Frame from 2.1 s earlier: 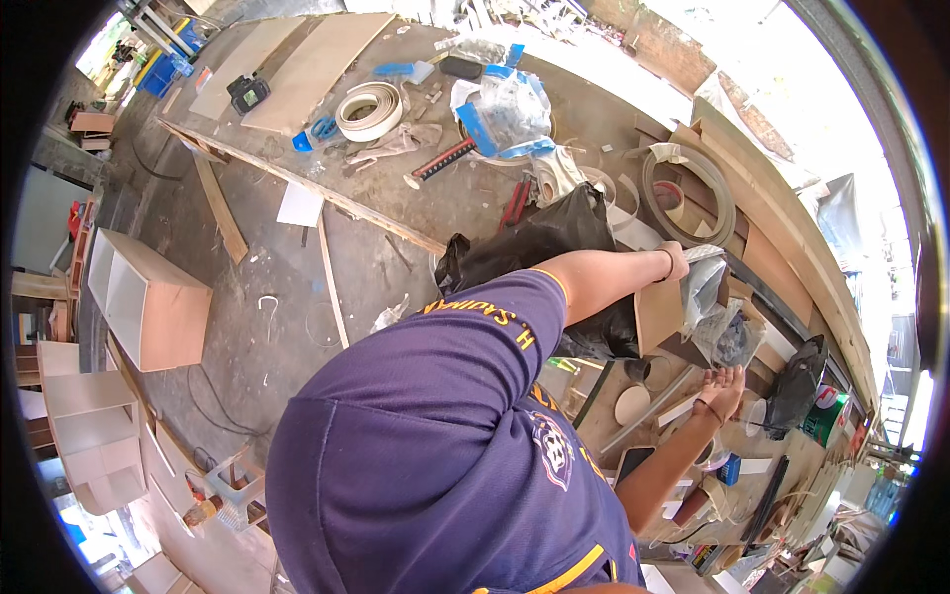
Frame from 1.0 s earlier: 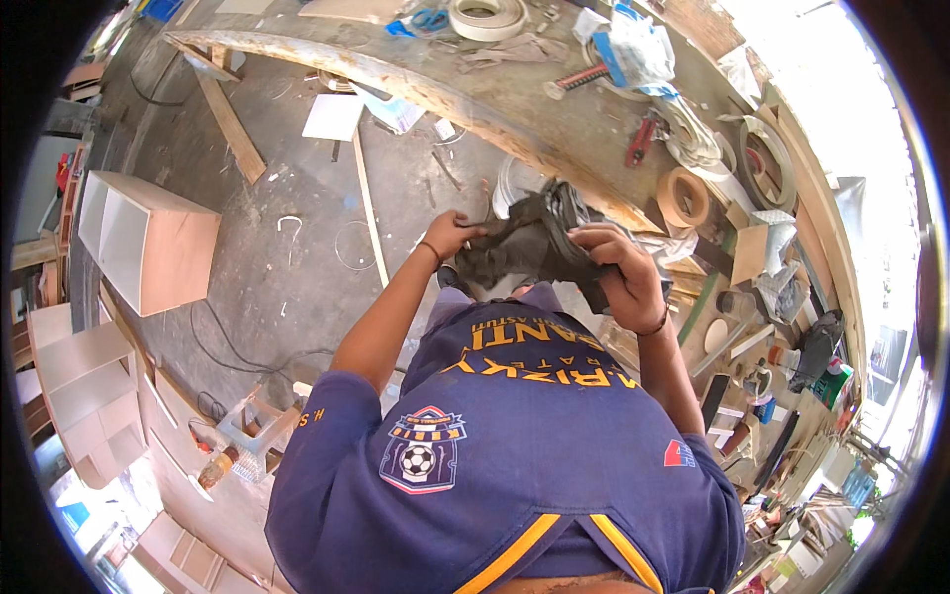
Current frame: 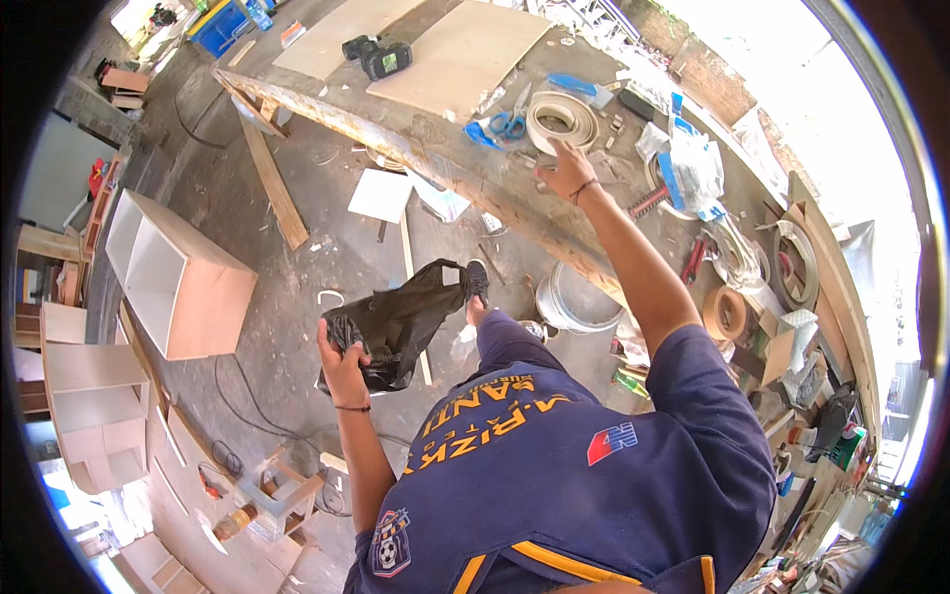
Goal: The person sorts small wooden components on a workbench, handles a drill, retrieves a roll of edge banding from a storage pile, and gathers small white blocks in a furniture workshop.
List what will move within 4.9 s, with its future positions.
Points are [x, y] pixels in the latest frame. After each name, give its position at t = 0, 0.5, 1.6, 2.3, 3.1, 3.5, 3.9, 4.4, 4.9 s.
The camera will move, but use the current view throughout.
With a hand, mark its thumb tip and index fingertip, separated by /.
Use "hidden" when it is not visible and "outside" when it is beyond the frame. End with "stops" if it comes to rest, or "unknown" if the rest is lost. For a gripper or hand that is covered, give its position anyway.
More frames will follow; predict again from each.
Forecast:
black plastic bag: [393, 327] [362, 387] [390, 483] [376, 498] [365, 264] [370, 269] [366, 275] [358, 294] [365, 304]
white edge banding roll: [561, 122] [475, 134] [597, 120] [666, 69] [776, 201] stops
beige rag: [407, 307] [407, 307] [407, 307] [407, 307] [613, 141] [588, 115] [540, 124] [635, 129] [644, 307]
clear packet with blue header: [490, 135] [490, 135] [490, 135] [490, 135] [490, 135] [490, 135] [504, 119] [573, 81] [606, 315]
left hand: [358, 344]/[326, 319] [322, 397]/[293, 385] [363, 523]/[344, 528] [352, 537]/[332, 541] [325, 274]/[299, 267] [322, 294]/[295, 289] [323, 306]/[299, 299] [318, 324]/[293, 319] [320, 336]/[297, 330]
right hand: [540, 169]/[550, 141] [489, 174]/[490, 163] [602, 147]/[606, 128] [658, 91]/[670, 78] [579, 168]/[583, 142] [590, 137]/[603, 117] [553, 136]/[547, 131] [643, 97]/[623, 84] [633, 286]/[644, 272]

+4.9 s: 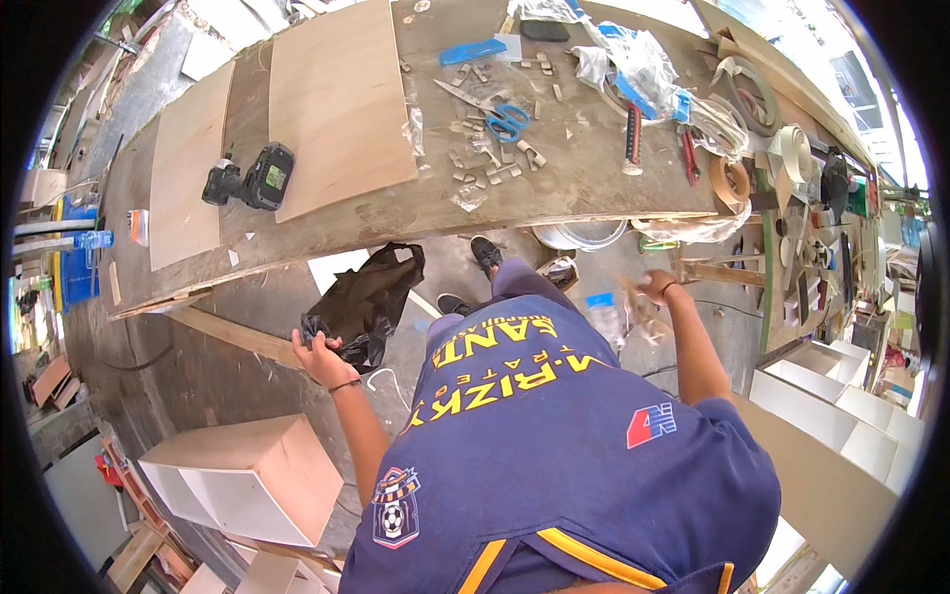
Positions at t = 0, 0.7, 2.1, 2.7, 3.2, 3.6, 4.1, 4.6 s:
black plastic bag: [365, 303] [368, 312] [344, 382] [340, 372] [342, 364] [343, 371] [337, 377] [334, 376]
blue-handled scissors: [494, 114] [534, 123] [631, 217] stops
clear packet with blue header: [643, 71] [643, 71] [652, 113] [545, 184] [552, 193] [487, 186] [494, 215] [491, 200]
clear packet with blue header: hidden hidden [643, 66] [551, 147] [536, 141] [441, 170] [475, 168] [475, 168]
left hand: [320, 334]/[297, 328] [317, 356]/[297, 349] [296, 411]/[283, 407] [293, 397]/[279, 391] [292, 384]/[276, 377] [299, 394]/[284, 387] [300, 409]/[285, 403] [294, 401]/[281, 394]
right hand: [633, 287]/[645, 273] [536, 153]/[548, 127] [689, 98]/[681, 88] [594, 191]/[584, 173] [576, 140]/[567, 144] [480, 121]/[493, 113] [524, 250]/[550, 232] [513, 222]/[522, 211]

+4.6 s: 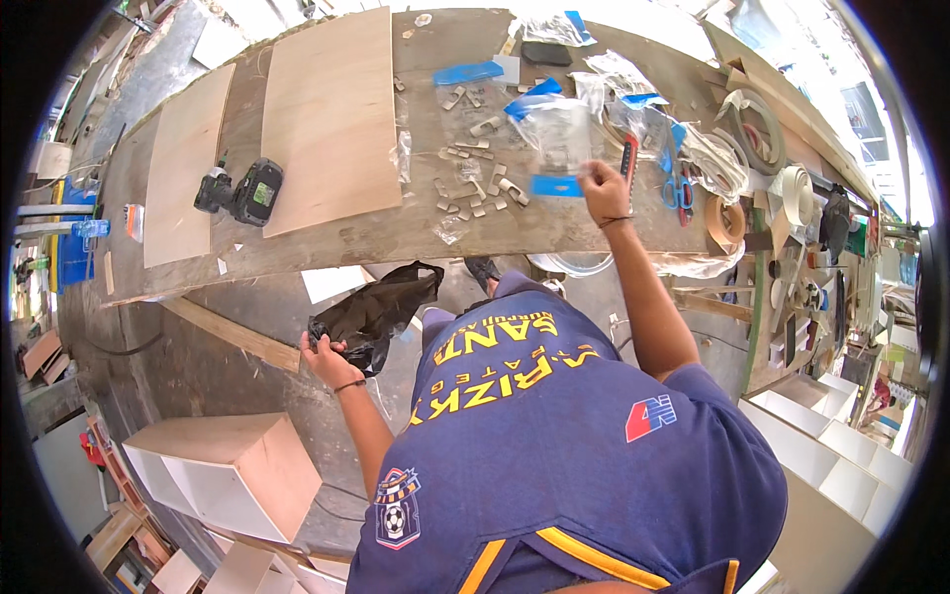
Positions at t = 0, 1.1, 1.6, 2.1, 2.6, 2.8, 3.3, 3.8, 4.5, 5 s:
black plastic bag: [373, 315] [370, 316] [371, 311] [378, 310] [392, 307] [390, 307] [394, 304] [395, 304] [384, 323] [388, 331]
clear packet with blue header: [561, 153] [602, 144] [628, 364] stops
clear packet with blue header: [623, 79] [623, 79] [623, 79] [628, 84] [575, 91] [606, 82] [657, 160] [643, 149] [651, 84] [675, 236]
left hand: [324, 337]/[309, 330] [318, 339]/[302, 331] [317, 323]/[302, 316] [329, 337]/[310, 330] [346, 320]/[326, 315] [345, 321]/[326, 316] [343, 316]/[324, 310] [343, 326]/[324, 319] [332, 344]/[316, 336] [335, 343]/[321, 333]
right hand: [580, 175]/[586, 168] [644, 120]/[641, 104] [644, 251]/[647, 236] [640, 92]/[643, 97] [615, 83]/[611, 86] [651, 88]/[643, 84] [664, 139]/[669, 143] [661, 126]/[658, 121] [686, 101]/[681, 98] [700, 230]/[692, 222]

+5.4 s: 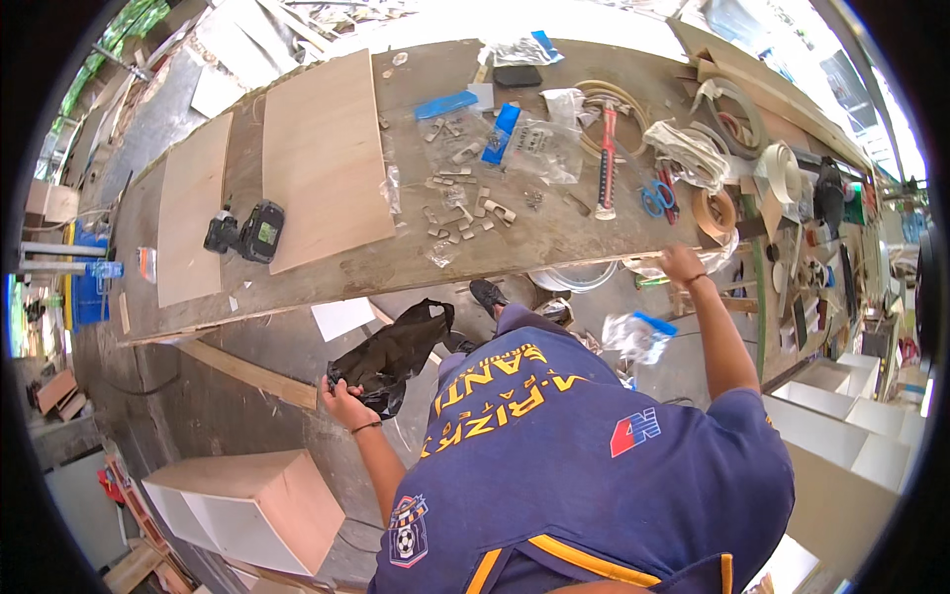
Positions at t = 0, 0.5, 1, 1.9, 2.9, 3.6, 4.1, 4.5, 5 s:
black plastic bag: [389, 358] [384, 366] [388, 356] [409, 370] [387, 352] [398, 384] [393, 407] [396, 371] [400, 347]
clear packet with blue header: [531, 146] [532, 120] [549, 96] [493, 35] [654, 342] hidden hidden hidden hidden
clear packet with blue header: [522, 50] [522, 50] [522, 50] [524, 36] [665, 324] hidden hidden hidden hidden
clear packet with blue header: [450, 126] [450, 126] [450, 126] [450, 126] [450, 126] [447, 125] [442, 117] [585, 265] hidden
left hand: [342, 381]/[327, 374] [340, 400]/[325, 394] [346, 396]/[331, 391] [366, 413]/[350, 412] [348, 379]/[335, 371] [354, 420]/[339, 414] [353, 418]/[340, 413] [345, 386]/[334, 378] [349, 360]/[337, 350]
right hand: [659, 258]/[665, 255] [554, 126]/[556, 120] [580, 86]/[575, 85] [543, 35]/[542, 35] [674, 314]/[674, 304] [473, 121]/[486, 119] [487, 97]/[488, 94] [621, 254]/[618, 252] [619, 222]/[627, 229]

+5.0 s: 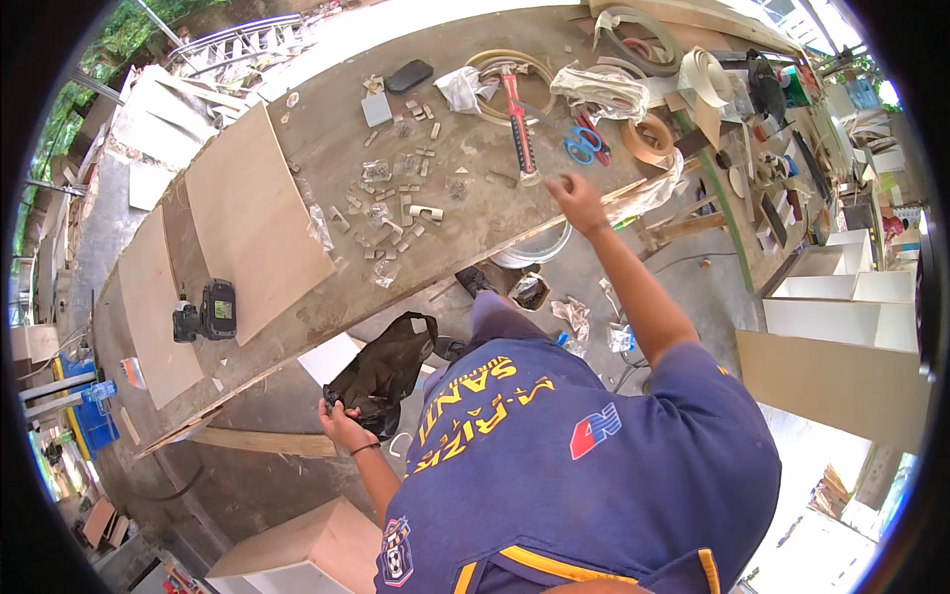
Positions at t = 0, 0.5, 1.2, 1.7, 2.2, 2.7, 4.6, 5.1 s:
black plastic bag: [380, 374] [396, 358] [394, 360] [395, 360] [407, 353] [400, 361] [409, 366] [404, 360]
red and black hammer: [520, 126] [564, 74] [561, 102] [570, 108] [569, 107] [568, 85] stops
flat black pad: [408, 76] [408, 76] [408, 76] [408, 76] [408, 76] [401, 82] [495, 59] [495, 59]
left hand: [337, 402]/[323, 397] [356, 391]/[341, 388] [367, 382]/[352, 385] [365, 379]/[353, 382] [376, 380]/[362, 383] [371, 384]/[357, 388] [386, 397]/[374, 402] [375, 391]/[362, 395]
right hand: [548, 182]/[561, 185] [589, 113]/[592, 118] [512, 69]/[512, 70] [514, 70]/[513, 68] [516, 59]/[517, 58] [416, 84]/[401, 69] [381, 144]/[366, 130] [390, 182]/[375, 159]

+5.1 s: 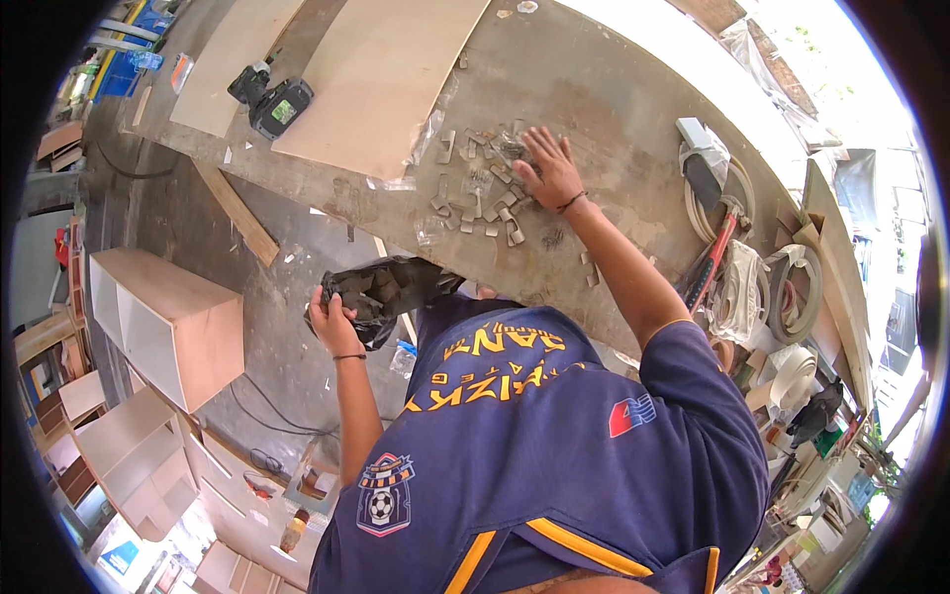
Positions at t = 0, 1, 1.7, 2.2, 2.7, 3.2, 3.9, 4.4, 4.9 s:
black plastic bag: [380, 296] [337, 299] [320, 301] [328, 309] [325, 304] [330, 299] [340, 309] [344, 312] [347, 305]
bunch of small metal fittings: [490, 190] [481, 189] [491, 176] [470, 199] [460, 202] [460, 202] [416, 169] [426, 173] [448, 200]
left hand: [335, 296]/[324, 286] [302, 311]/[291, 300] [290, 301]/[285, 286] [285, 308]/[282, 289] [277, 304]/[275, 287] [277, 321]/[274, 308] [282, 339]/[279, 328] [287, 326]/[285, 314] [290, 332]/[288, 321]
right hand: [520, 165]/[531, 132] [468, 182]/[485, 137] [481, 172]/[503, 158] [463, 169]/[460, 170] [333, 270]/[344, 263] [488, 242]/[534, 190] [420, 182]/[427, 141] [425, 176]/[433, 134] [444, 155]/[462, 116]

